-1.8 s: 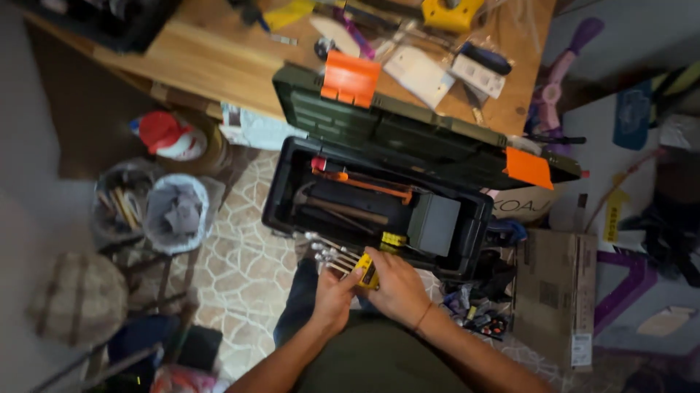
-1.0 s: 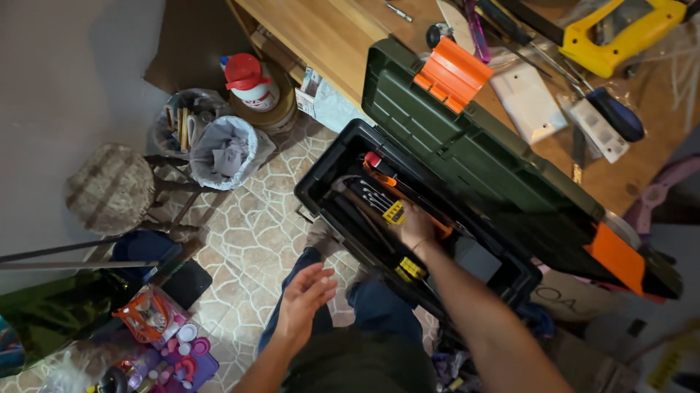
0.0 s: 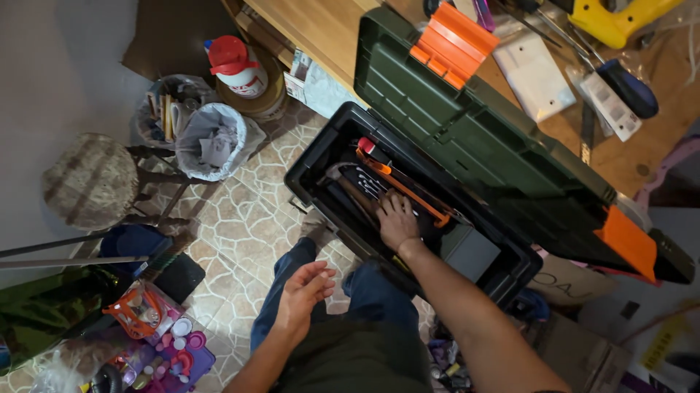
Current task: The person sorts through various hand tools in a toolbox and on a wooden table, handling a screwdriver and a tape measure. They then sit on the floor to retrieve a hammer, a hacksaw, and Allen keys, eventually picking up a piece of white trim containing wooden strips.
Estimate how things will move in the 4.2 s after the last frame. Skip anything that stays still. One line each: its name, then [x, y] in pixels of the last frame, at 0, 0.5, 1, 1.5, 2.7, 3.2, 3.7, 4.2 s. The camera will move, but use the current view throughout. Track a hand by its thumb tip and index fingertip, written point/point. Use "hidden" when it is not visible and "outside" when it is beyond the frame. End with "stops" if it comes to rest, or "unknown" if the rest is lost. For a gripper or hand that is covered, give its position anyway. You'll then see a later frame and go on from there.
wrench set in yellow holder: [374, 191] [394, 204] [403, 210] [409, 214] stops
black and yellow screwdriver: outside outside outside outside hidden [336, 47] [277, 71] [314, 77]
yellow-handled hacksaw: [607, 16] [607, 16] [607, 16] [607, 16] [607, 16] outside outside outside
left hand: [325, 274]/[327, 266] [328, 278]/[330, 269] [324, 279]/[325, 269] [342, 235]/[348, 241] outside/[399, 17] outside/[339, 15] [264, 11]/[275, 47] [317, 26]/[326, 52]
right hand: [384, 221]/[376, 205] [408, 239]/[398, 215] [417, 218]/[425, 197] [433, 246]/[425, 234] outside outside outside outside

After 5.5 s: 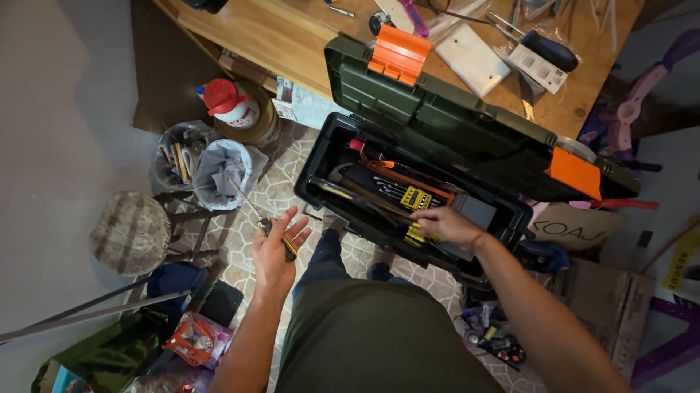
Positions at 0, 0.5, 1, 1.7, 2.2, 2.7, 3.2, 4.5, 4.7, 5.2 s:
black and yellow screwdriver: [270, 227] [275, 225] [276, 218] [322, 183] [338, 182] [318, 197] [321, 209] [329, 218] [324, 206] [336, 174]
yellow-handled hacksaw: [383, 210] [387, 220] [391, 221] [394, 208] [367, 205] [361, 220] [363, 225] [373, 230] [368, 224] [374, 209]
yellow tape measure: [415, 236] [415, 236] [415, 236] [415, 236] [415, 236] [415, 236] hidden [421, 233] [419, 227] [454, 233]
left hand: [284, 215]/[278, 225] [290, 215]/[284, 224] [293, 209]/[286, 218] [367, 198]/[341, 184] [375, 200]/[348, 190] [349, 213]/[328, 204] [353, 225]/[329, 216] [363, 232]/[338, 219] [361, 220]/[333, 211] [332, 192]/[326, 188]
right hand: [418, 222]/[412, 215] [408, 232]/[403, 225] [413, 226]/[406, 222] [359, 177]/[353, 170] [342, 182]/[338, 185] [399, 206]/[405, 212] [402, 226]/[412, 229] [409, 228]/[415, 230] [410, 220]/[416, 222] [457, 239]/[464, 221]

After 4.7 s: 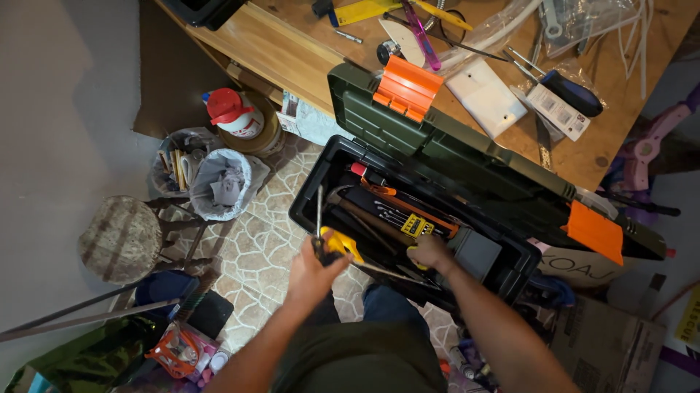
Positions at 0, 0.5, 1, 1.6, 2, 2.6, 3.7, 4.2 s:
black and yellow screwdriver: [318, 235] [335, 196] [349, 202] [335, 224] [239, 190] outside [333, 143] [403, 234]
yellow-handled hacksaw: [363, 260] [372, 238] [377, 239] [353, 228] stops
yellow tape measure: [419, 259] [454, 270] [486, 252] [393, 231] [293, 179] outside outside outside
left hand: [356, 255]/[326, 242] [328, 217]/[322, 212] [335, 217]/[327, 214] [364, 230]/[363, 224] [288, 193]/[259, 205] outside [325, 169]/[329, 174] [364, 259]/[388, 236]
right hand: [409, 251]/[416, 253] [458, 278]/[467, 259] [496, 254]/[492, 243] [401, 245]/[411, 203] [321, 194]/[331, 161] [315, 196]/[314, 187] [369, 190]/[366, 172] [410, 230]/[404, 209]

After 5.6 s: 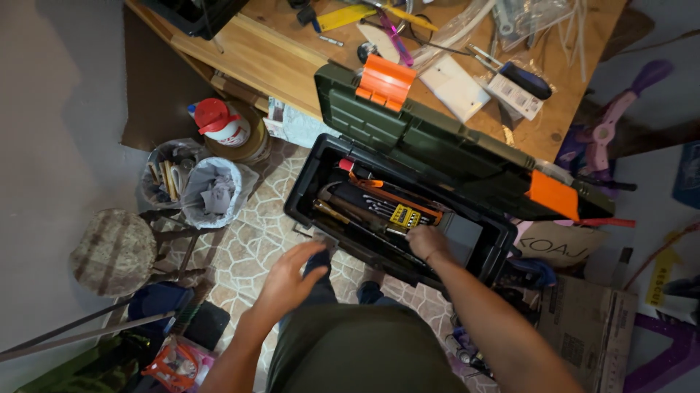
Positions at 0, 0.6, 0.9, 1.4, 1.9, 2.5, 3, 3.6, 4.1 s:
black and yellow screwdriver: [396, 231] [376, 233] [372, 231] [371, 231] hidden hidden hidden hidden hidden
blue-handled screwdriver: [522, 79] [522, 79] [522, 79] [522, 79] [522, 79] hidden hidden [540, 46] [463, 96]
left hand: [324, 268]/[324, 247] [329, 266]/[331, 246] [336, 274]/[338, 254] [341, 274]/[344, 254] [343, 268]/[346, 250] [337, 259]/[341, 240] [328, 251]/[333, 232] [333, 251]/[338, 233] [348, 170]/[355, 152]
right hand: [407, 239]/[406, 238] [396, 238]/[389, 240] [390, 241]/[380, 239] [388, 236]/[381, 233] [375, 233]/[370, 225] [488, 61]/[492, 67] [498, 64]/[482, 60] [535, 8]/outside [491, 56]/[503, 32]

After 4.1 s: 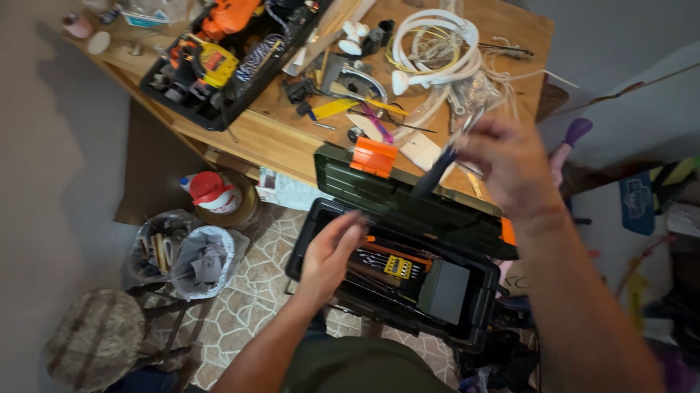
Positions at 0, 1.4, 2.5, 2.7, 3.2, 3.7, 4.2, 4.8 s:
blue-handled screwdriver: [440, 167] [233, 41] hidden hidden hidden hidden hidden hidden
yellow-handled paintbrush: [378, 105] [378, 105] [378, 105] [378, 105] [376, 104] [375, 95] [427, 236] [455, 263]
left hand: [356, 232]/[359, 216] [229, 55]/[227, 40] [264, 52]/[277, 40] [281, 55]/[274, 39] [343, 92]/[345, 85] [331, 90]/[341, 95] [351, 232]/[359, 228] [371, 244]/[383, 240]
right hand: [457, 142]/[462, 126] [366, 261]/[362, 258] [379, 280]/[375, 274] [378, 276]/[374, 272] [382, 275]/[378, 272] [397, 272]/[392, 263] [413, 226]/[400, 226] [436, 245]/[430, 232]

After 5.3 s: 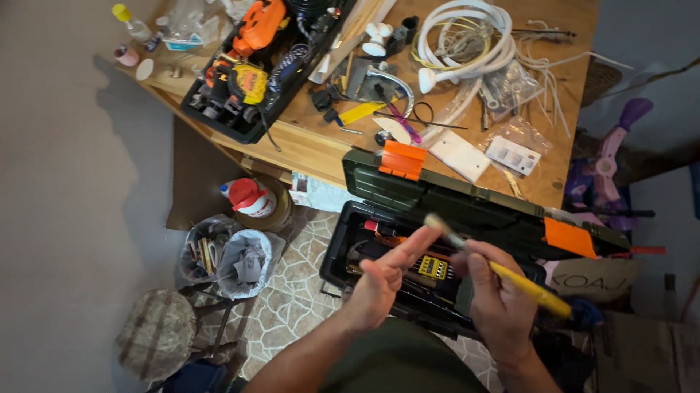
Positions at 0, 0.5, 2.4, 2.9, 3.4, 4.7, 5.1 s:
yellow-handled paintbrush: [503, 271] [474, 256] hidden hidden [487, 269] [475, 178] [461, 218]
white pack of long wooden brushes: [352, 33] [352, 33] [367, 2] [367, 7] outside [419, 167] [403, 175]
left hand: [364, 265]/[428, 229] [418, 258]/[420, 247] [360, 33]/[356, 30] [364, 35]/[364, 43] [357, 9]/[351, 9] [443, 193]/[435, 184] [418, 181]/[409, 176]
right hand: [476, 259]/[468, 245] [441, 262]/[436, 249] unknown

